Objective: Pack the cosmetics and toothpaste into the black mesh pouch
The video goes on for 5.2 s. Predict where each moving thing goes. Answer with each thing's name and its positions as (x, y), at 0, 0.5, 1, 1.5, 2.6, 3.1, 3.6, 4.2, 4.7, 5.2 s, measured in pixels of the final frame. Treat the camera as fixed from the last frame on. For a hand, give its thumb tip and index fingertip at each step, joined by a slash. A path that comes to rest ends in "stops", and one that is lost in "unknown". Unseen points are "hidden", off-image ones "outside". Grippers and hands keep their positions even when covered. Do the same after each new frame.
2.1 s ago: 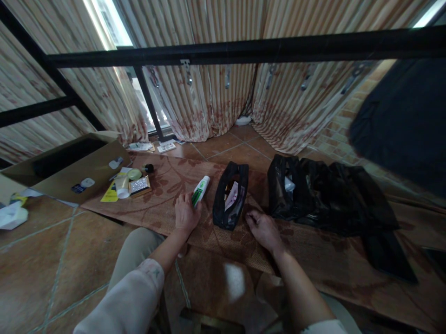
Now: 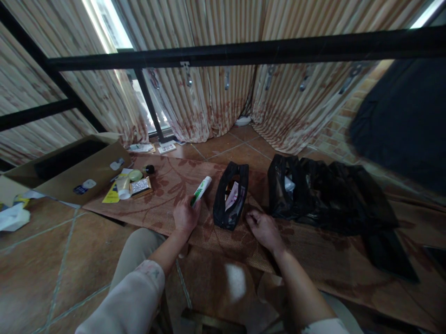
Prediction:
white and green toothpaste tube: (200, 191) (200, 191) (197, 194) (198, 198) (192, 192) stops
left hand: (198, 200)/(195, 198) (198, 200)/(196, 198) (192, 199)/(192, 203) (198, 209)/(192, 202) (187, 200)/(188, 203) stops

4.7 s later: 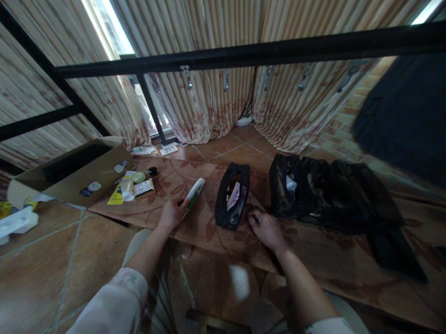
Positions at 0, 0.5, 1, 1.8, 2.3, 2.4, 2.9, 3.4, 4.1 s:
left hand: (189, 200)/(188, 206) (189, 200)/(188, 206) (183, 202)/(182, 204) (189, 206)/(181, 200) stops

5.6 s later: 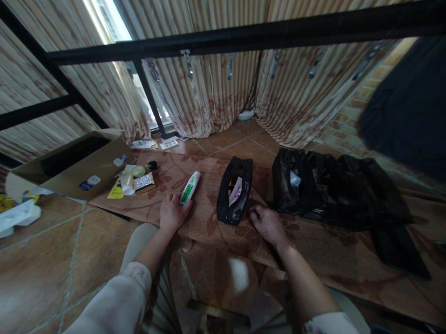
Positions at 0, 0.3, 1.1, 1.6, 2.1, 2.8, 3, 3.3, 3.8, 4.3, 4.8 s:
white and green toothpaste tube: (189, 189) (189, 189) (186, 186) (182, 196) (197, 200) (201, 195) (202, 193) (201, 191) (195, 189) (205, 189) (206, 189)
left hand: (190, 201)/(182, 195) (190, 201)/(182, 195) (182, 196)/(181, 198) (180, 198)/(180, 202) (192, 204)/(189, 209) (200, 209)/(190, 208) (203, 207)/(193, 207) (204, 204)/(193, 203) (202, 201)/(191, 203) (206, 202)/(196, 201) (206, 203)/(196, 201)

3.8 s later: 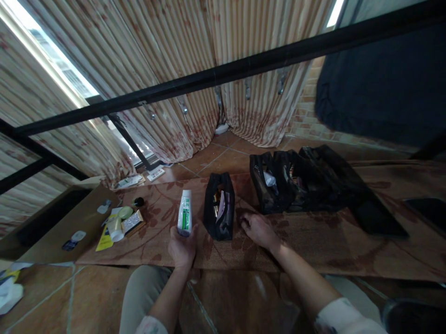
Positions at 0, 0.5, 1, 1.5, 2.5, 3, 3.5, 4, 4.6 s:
white and green toothpaste tube: (185, 215) (195, 212) stops

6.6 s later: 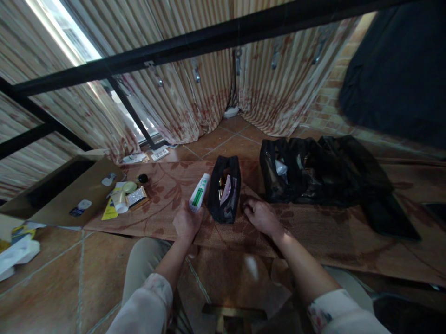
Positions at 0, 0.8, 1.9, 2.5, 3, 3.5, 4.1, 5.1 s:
white and green toothpaste tube: (199, 193) (199, 193) (199, 193) (200, 193) (199, 193) (199, 193) (196, 191) (176, 188)
left hand: (201, 207)/(191, 207) (201, 207)/(191, 207) (201, 207)/(191, 206) (201, 207)/(191, 207) (201, 207)/(191, 206) (201, 206)/(191, 207) (201, 203)/(190, 205) (184, 200)/(190, 202)

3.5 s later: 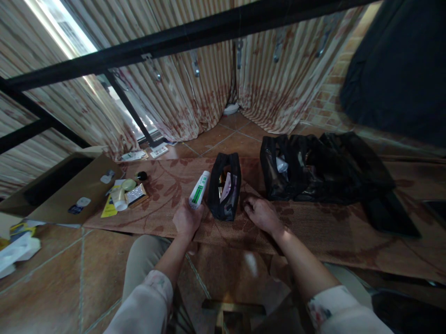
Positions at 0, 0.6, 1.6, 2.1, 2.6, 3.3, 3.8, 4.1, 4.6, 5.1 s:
white and green toothpaste tube: (199, 190) (196, 189) (175, 185) (179, 186) (176, 196) (189, 237) stops
left hand: (201, 204)/(191, 204) (200, 201)/(190, 202) (184, 197)/(190, 199) (186, 199)/(192, 200) (187, 212)/(189, 211) (191, 261)/(193, 259) (188, 274)/(191, 269) (191, 273)/(194, 270) (189, 275)/(192, 271) (187, 276)/(190, 275)
right hand: (246, 205)/(244, 205) (246, 206)/(244, 206) (246, 205)/(243, 205) (251, 209)/(248, 210) (259, 248)/(255, 246) (231, 282)/(226, 278) (219, 304)/(216, 309) (210, 298)/(207, 297) (189, 273)/(193, 275) (193, 273)/(195, 277)

